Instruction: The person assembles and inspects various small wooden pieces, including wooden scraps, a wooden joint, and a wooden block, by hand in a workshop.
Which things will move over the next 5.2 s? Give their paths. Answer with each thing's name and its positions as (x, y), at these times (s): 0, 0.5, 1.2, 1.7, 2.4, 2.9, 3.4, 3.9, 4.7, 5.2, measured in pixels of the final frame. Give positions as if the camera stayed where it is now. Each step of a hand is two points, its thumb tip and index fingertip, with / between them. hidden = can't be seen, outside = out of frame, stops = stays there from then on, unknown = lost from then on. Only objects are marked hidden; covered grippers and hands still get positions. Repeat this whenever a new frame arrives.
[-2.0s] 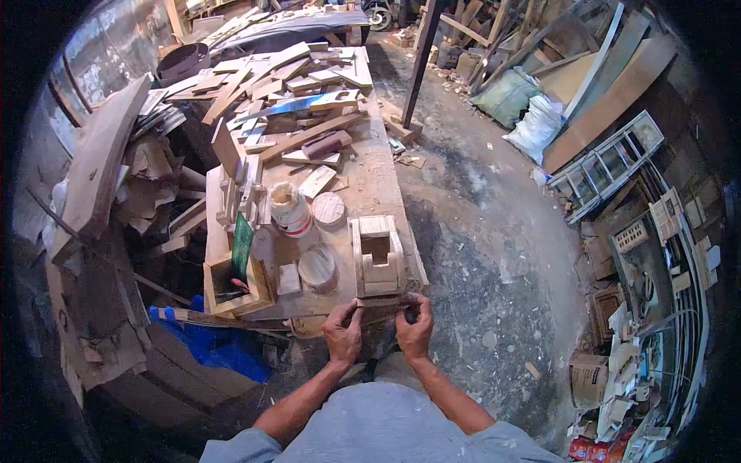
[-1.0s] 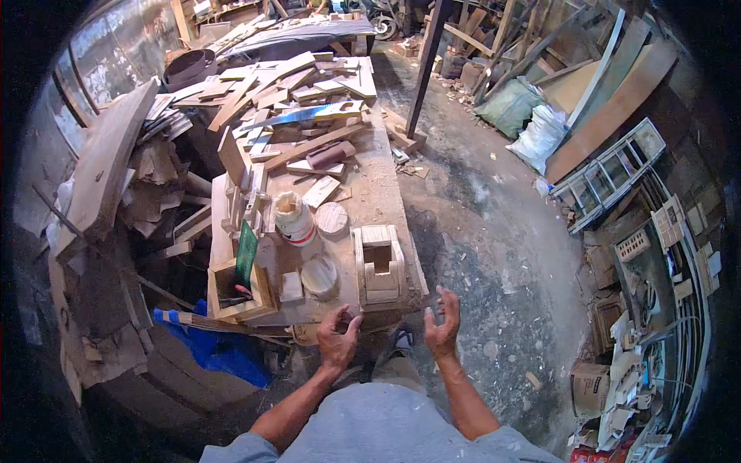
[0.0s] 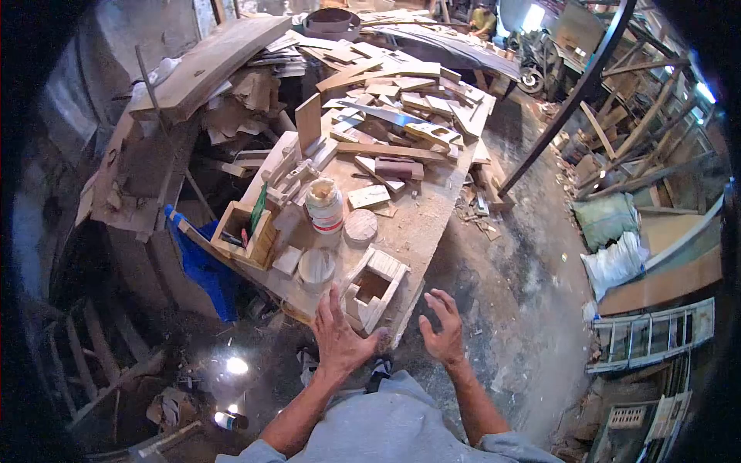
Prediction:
small wooden box-like model with curved sides: (372, 289) (360, 287) (370, 276) (404, 274) (433, 246) (431, 241) (430, 238) (427, 232) (428, 234) (416, 236)
left hand: (383, 331)/(332, 283) (370, 324)/(315, 283) (368, 312)/(312, 268) (403, 309)/(347, 249) (440, 327)/(363, 262) (428, 314)/(352, 253) (430, 316)/(348, 250) (409, 298)/(349, 247) (398, 296)/(335, 238) (367, 277)/(349, 245)
right hand: (424, 319)/(429, 296) (424, 314)/(429, 292) (391, 306)/(385, 279) (426, 307)/(399, 284) (469, 283)/(425, 248) (463, 278)/(425, 246) (472, 273)/(423, 236) (460, 263)/(421, 241) (450, 267)/(422, 238) (439, 270)/(412, 240)

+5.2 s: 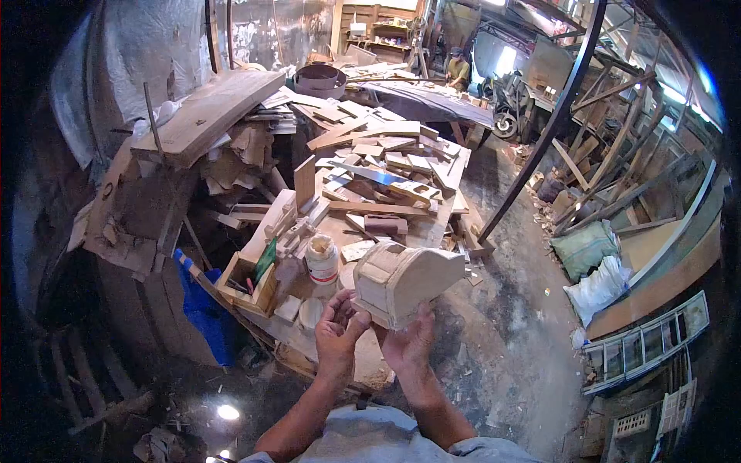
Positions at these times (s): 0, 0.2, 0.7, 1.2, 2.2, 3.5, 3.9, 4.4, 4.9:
small wooden box-like model with curved sides: (405, 282) (403, 284) (405, 287) (408, 289) (386, 299) (380, 307) (381, 308) (376, 319) (359, 346)
left hand: (368, 315)/(350, 291) (366, 317)/(348, 293) (386, 338)/(328, 294) (389, 340)/(333, 295) (372, 355)/(350, 302) (362, 361)/(345, 312) (365, 360)/(347, 312) (353, 376)/(319, 300) (351, 377)/(321, 323)
right hand: (427, 306)/(402, 285) (425, 307)/(399, 286) (419, 314)/(401, 291) (420, 320)/(402, 295) (424, 323)/(388, 292) (420, 328)/(383, 300) (421, 329)/(381, 299) (383, 358)/(386, 315) (371, 380)/(374, 323)

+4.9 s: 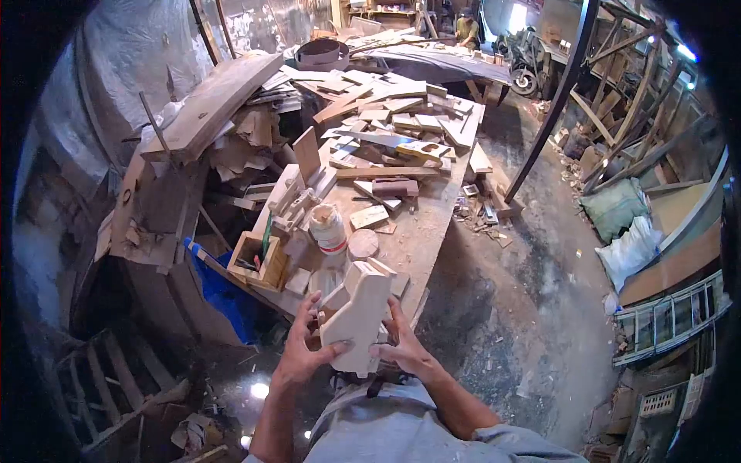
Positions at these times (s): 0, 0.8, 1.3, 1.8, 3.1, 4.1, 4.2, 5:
small wooden box-like model with curved sides: (358, 317) (352, 331) (369, 330) (362, 327) (379, 291) (372, 304) stops
left hand: (345, 350)/(319, 294) (325, 364)/(330, 325) (334, 354)/(361, 312) (329, 350)/(354, 316) (383, 320)/(345, 279) (337, 310)/(349, 305) stops
right hand: (368, 353)/(378, 292) (379, 349)/(394, 297) (381, 340)/(379, 281) (400, 331)/(390, 274) (444, 311)/(454, 285) (392, 336)/(399, 317) stops

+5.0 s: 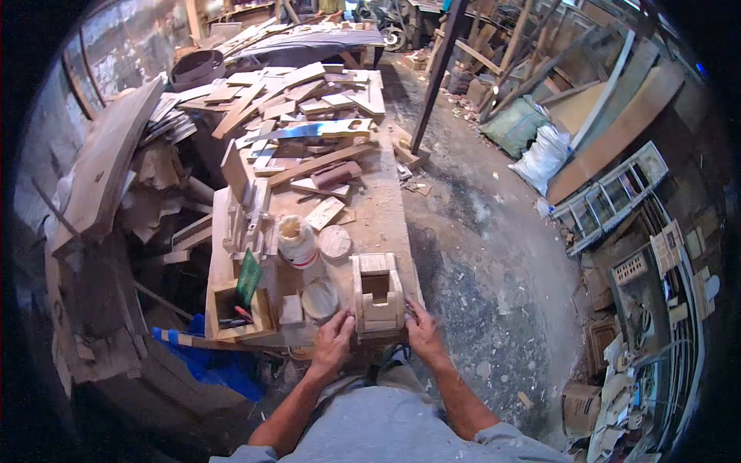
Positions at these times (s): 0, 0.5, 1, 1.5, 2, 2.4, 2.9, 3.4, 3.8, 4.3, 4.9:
left hand: (351, 319)/(352, 310) (352, 321)/(353, 312) (358, 317)/(356, 309) (357, 318)/(354, 312) (358, 320)/(358, 322) (357, 320)/(356, 322) (361, 348)/(348, 322) stops
right hand: (408, 315)/(407, 297) (410, 326)/(409, 303) (402, 307)/(399, 302) (402, 309)/(398, 305) (404, 307)/(398, 320) (402, 307)/(399, 317) (408, 332)/(407, 327) (401, 333)/(399, 329) (400, 334)/(399, 329) (397, 338)/(403, 320) (397, 339)/(404, 320)

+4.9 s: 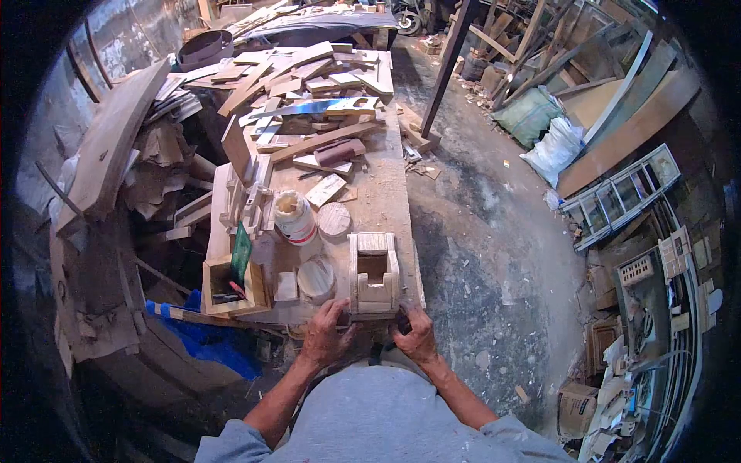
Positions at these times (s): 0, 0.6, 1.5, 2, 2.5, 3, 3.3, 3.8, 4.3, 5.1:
left hand: (352, 325)/(347, 299) (352, 325)/(347, 299) (351, 324)/(348, 300) (349, 326)/(347, 303) (350, 325)/(347, 302) (348, 324)/(346, 303) (350, 324)/(347, 301) (354, 337)/(329, 311) (401, 330)/(345, 331) (404, 320)/(346, 326)
right hand: (392, 322)/(400, 302) (389, 322)/(399, 303) (389, 321)/(397, 301) (392, 321)/(399, 302) (395, 321)/(399, 304) (393, 320)/(399, 303) (391, 324)/(398, 302) (432, 322)/(437, 305) (472, 323)/(468, 305) (405, 280)/(342, 275)

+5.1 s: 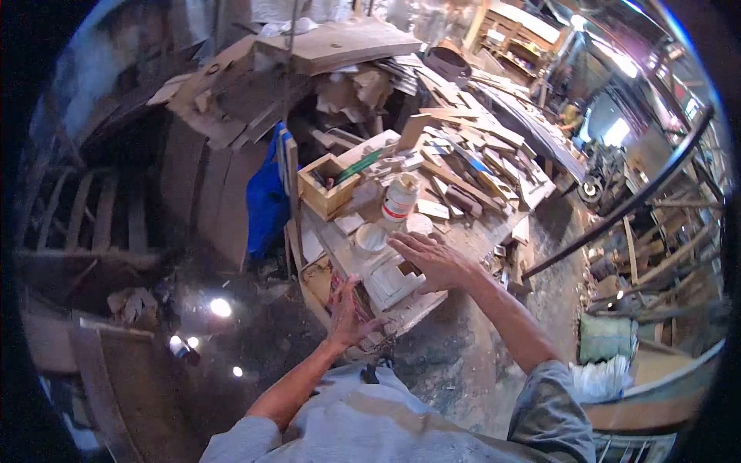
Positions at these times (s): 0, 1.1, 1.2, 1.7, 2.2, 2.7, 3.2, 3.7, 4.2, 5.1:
left hand: (386, 322)/(354, 276) (385, 316)/(350, 275) (387, 316)/(350, 275) (388, 315)/(352, 274) (389, 318)/(353, 278) (385, 322)/(368, 300) (389, 314)/(357, 280) (388, 313)/(355, 277) (390, 313)/(356, 276) (385, 312)/(354, 286)

